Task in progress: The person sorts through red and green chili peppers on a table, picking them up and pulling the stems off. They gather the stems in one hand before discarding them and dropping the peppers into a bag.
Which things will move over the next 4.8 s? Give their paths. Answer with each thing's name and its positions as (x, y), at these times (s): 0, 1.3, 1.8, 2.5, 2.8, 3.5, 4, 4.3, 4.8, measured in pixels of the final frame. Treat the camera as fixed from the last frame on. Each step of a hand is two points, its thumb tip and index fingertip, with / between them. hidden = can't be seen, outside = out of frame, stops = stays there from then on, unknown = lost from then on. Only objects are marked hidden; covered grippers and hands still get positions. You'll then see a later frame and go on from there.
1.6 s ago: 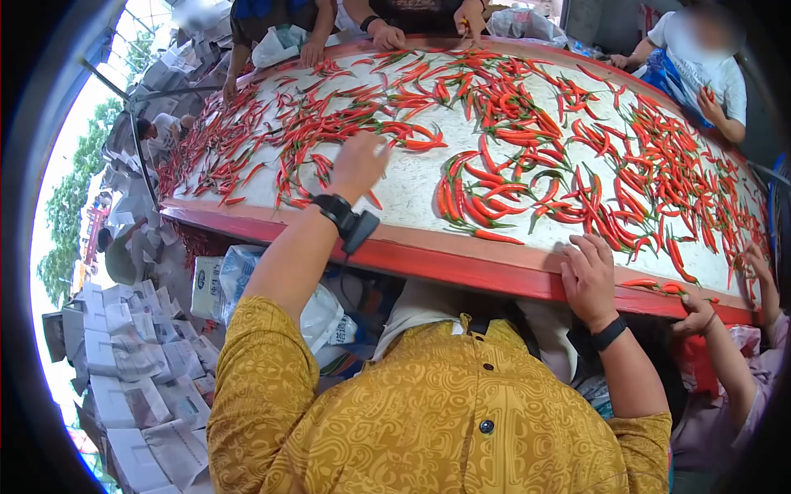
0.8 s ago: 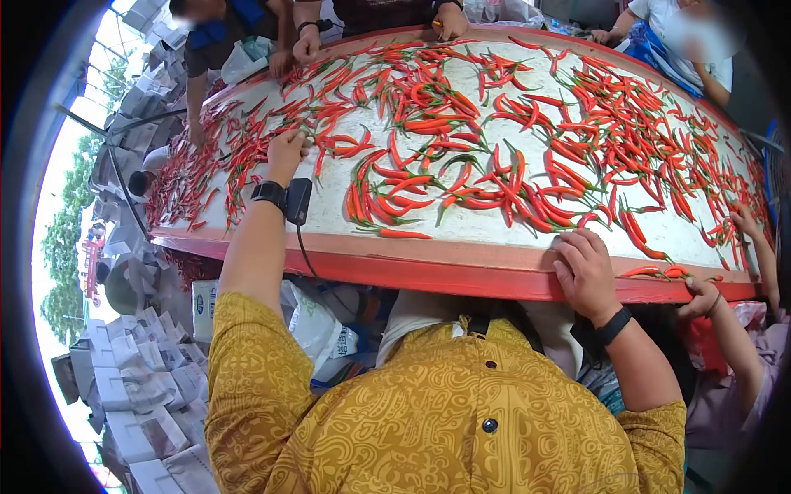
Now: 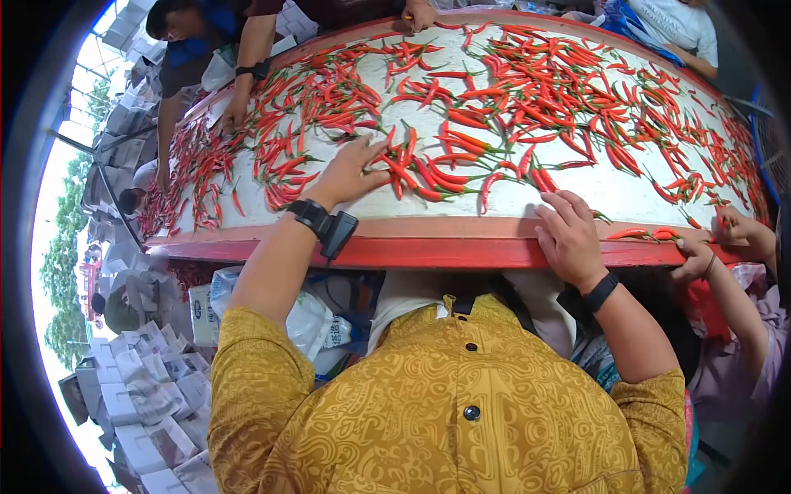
left hand: (383, 173)/(384, 144) (490, 125)/(488, 108) (598, 127)/(596, 103) (617, 115)/(607, 90) (639, 151)/(636, 137) (665, 178)/(668, 158) (701, 184)/(703, 168) (717, 175)/(710, 155) (726, 187)/(723, 165)
right hand: (544, 229)/(544, 210) (655, 232)/(657, 216) (677, 235)/(679, 218) (704, 237)/(706, 223) (714, 238)/(716, 225) unknown

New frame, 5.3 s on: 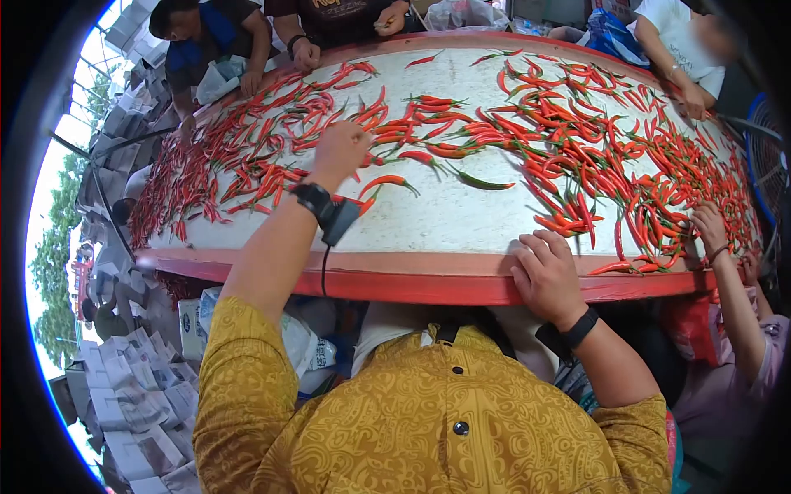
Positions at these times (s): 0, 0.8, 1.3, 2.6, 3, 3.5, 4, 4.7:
left hand: (368, 142)/(364, 127) (450, 135)/(451, 130) (589, 176)/(589, 171) (613, 186)/(612, 180) (688, 223)/(686, 217) (672, 166)/(666, 162) (669, 181)/(662, 178) (687, 180)/(685, 175)
right hand: (519, 269)/(520, 250) (599, 269)/(600, 250) (641, 268)/(642, 255) (705, 264)/(707, 254) (714, 265)/(716, 254) (724, 263)/(726, 255) (734, 263)/(735, 255) (744, 262)/(745, 255)

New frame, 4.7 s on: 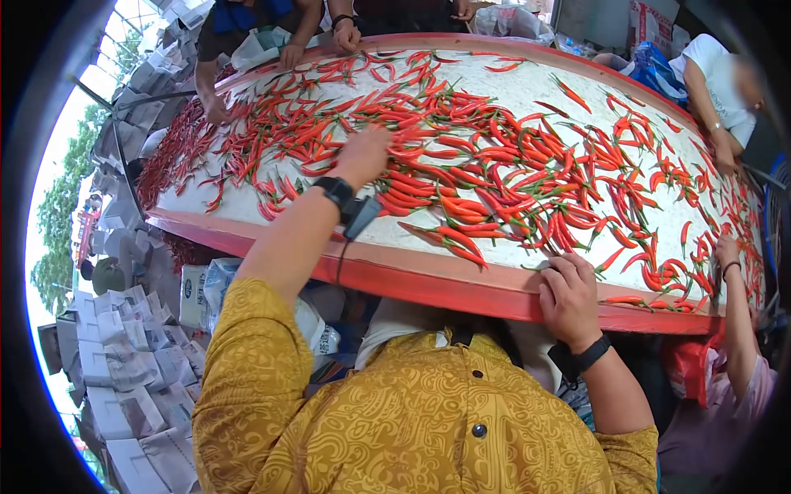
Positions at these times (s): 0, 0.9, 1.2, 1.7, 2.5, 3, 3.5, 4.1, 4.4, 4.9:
left hand: (383, 145)/(384, 140) (540, 175)/(539, 172) (519, 189)/(518, 183) (526, 160)/(526, 153) (585, 196)/(578, 192) (587, 265)/(582, 283) (587, 312)/(566, 304) (698, 275)/(693, 257) (686, 251)/(691, 233) (705, 245)/(700, 237)
right hand: (547, 286)/(549, 272) (629, 299)/(631, 286) (649, 301)/(653, 282) (672, 304)/(675, 288) (706, 306)/(709, 296) (717, 309)/(719, 300) (730, 311)/(731, 302) (740, 311)/(742, 302) unknown

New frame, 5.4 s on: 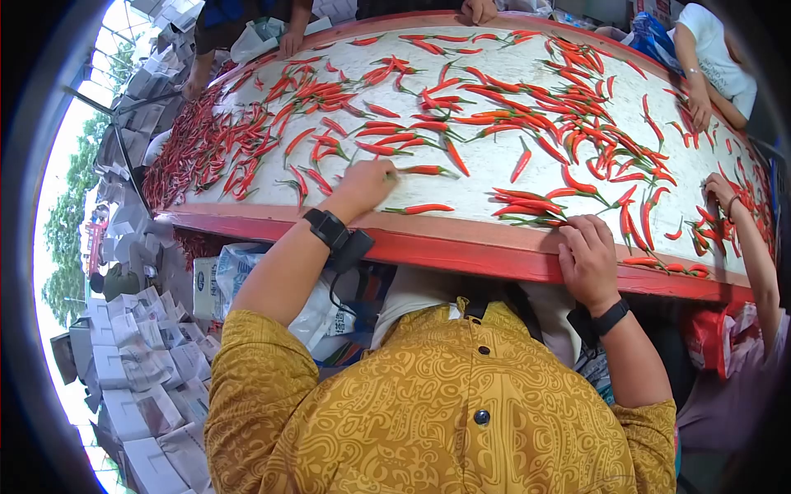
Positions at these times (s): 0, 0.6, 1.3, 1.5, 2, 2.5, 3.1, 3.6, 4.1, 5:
green chili stems: (395, 174) (537, 178) (558, 168) (594, 233) (624, 235) (637, 226) hidden hidden hidden hidden
left hand: (396, 186)/(393, 181) (537, 187)/(533, 179) (569, 167)/(564, 152) (593, 237)/(594, 220) (624, 243)/(620, 232) (640, 234)/(633, 225) (543, 341)/(545, 335) (640, 285)/(628, 275) (730, 218)/(725, 213) (735, 245)/(734, 243)
right hand: (566, 246)/(567, 230) (624, 255)/(627, 240) (636, 276)/(634, 260) (659, 272)/(658, 252) (694, 263)/(689, 253) (718, 271)/(716, 265) (728, 268)/(726, 256) (745, 237)/(746, 223) (755, 277)/(757, 264) (766, 282)/(764, 281)

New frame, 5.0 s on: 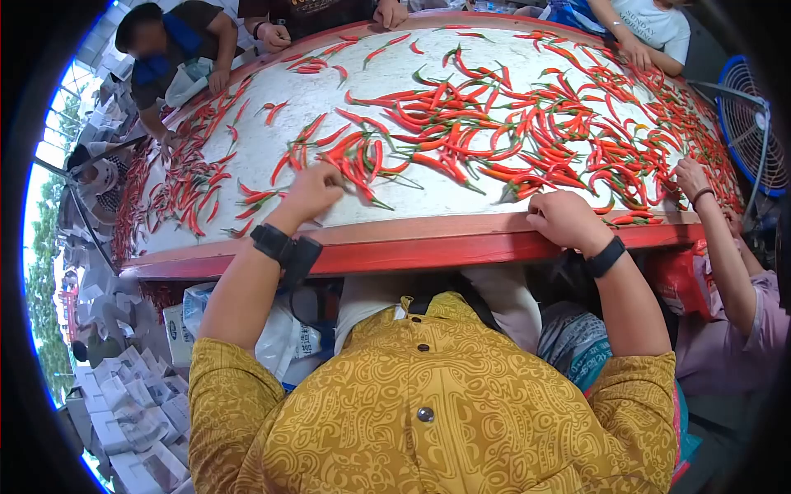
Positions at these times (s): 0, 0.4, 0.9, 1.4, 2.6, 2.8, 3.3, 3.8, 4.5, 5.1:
green chili stems: (336, 184) (455, 195) (456, 138) (543, 147) (665, 227) (658, 198) (673, 200) hidden hidden hidden
left hand: (336, 190)/(335, 188) (452, 203)/(452, 196) (456, 145)/(451, 139) (549, 153)/(546, 149) (664, 230)/(665, 224) (660, 201)/(660, 194) (675, 204)/(675, 195) (625, 248)/(615, 240) (708, 234)/(709, 226) (711, 196)/(711, 179)
right hand: (532, 216)/(536, 213) (513, 153)/(499, 139) (545, 137)/(537, 113) (586, 194)/(574, 161) (681, 197)/(674, 192) (693, 210)/(688, 207) (710, 208)/(706, 209) (719, 207)/(716, 209) (731, 197)/(727, 190) (742, 192)/(741, 184)

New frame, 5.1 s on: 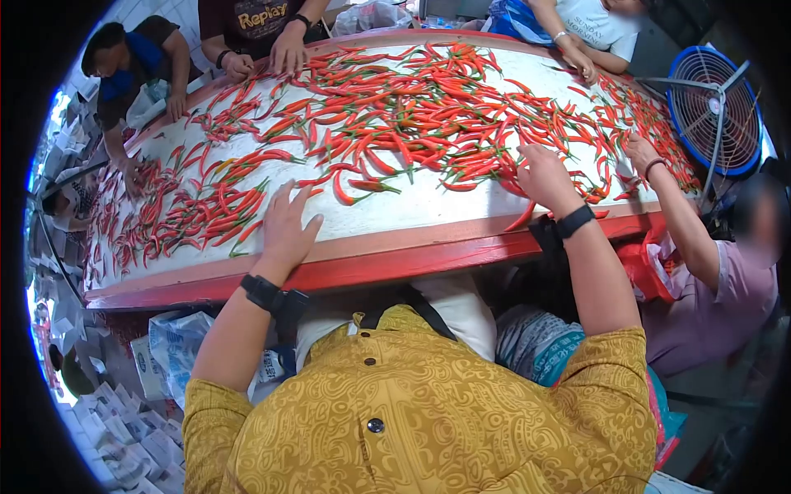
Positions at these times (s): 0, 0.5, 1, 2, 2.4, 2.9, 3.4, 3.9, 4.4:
left hand: (319, 216)/(311, 189) (372, 211)/(363, 180) (476, 218)/(477, 200) (565, 207)/(561, 188) (601, 215)/(601, 198) (617, 209)/(618, 194) (647, 222)/(646, 212) (657, 215)/(654, 206) (660, 204)/(660, 195)
right hand: (518, 168)/(514, 152) (530, 191)/(515, 188) (568, 210)/(558, 208) (637, 193)/(629, 191) (648, 180)/(640, 175) (650, 194)/(637, 189) (664, 178)/(658, 174) (671, 181)/(666, 178) (684, 183)/(678, 177)

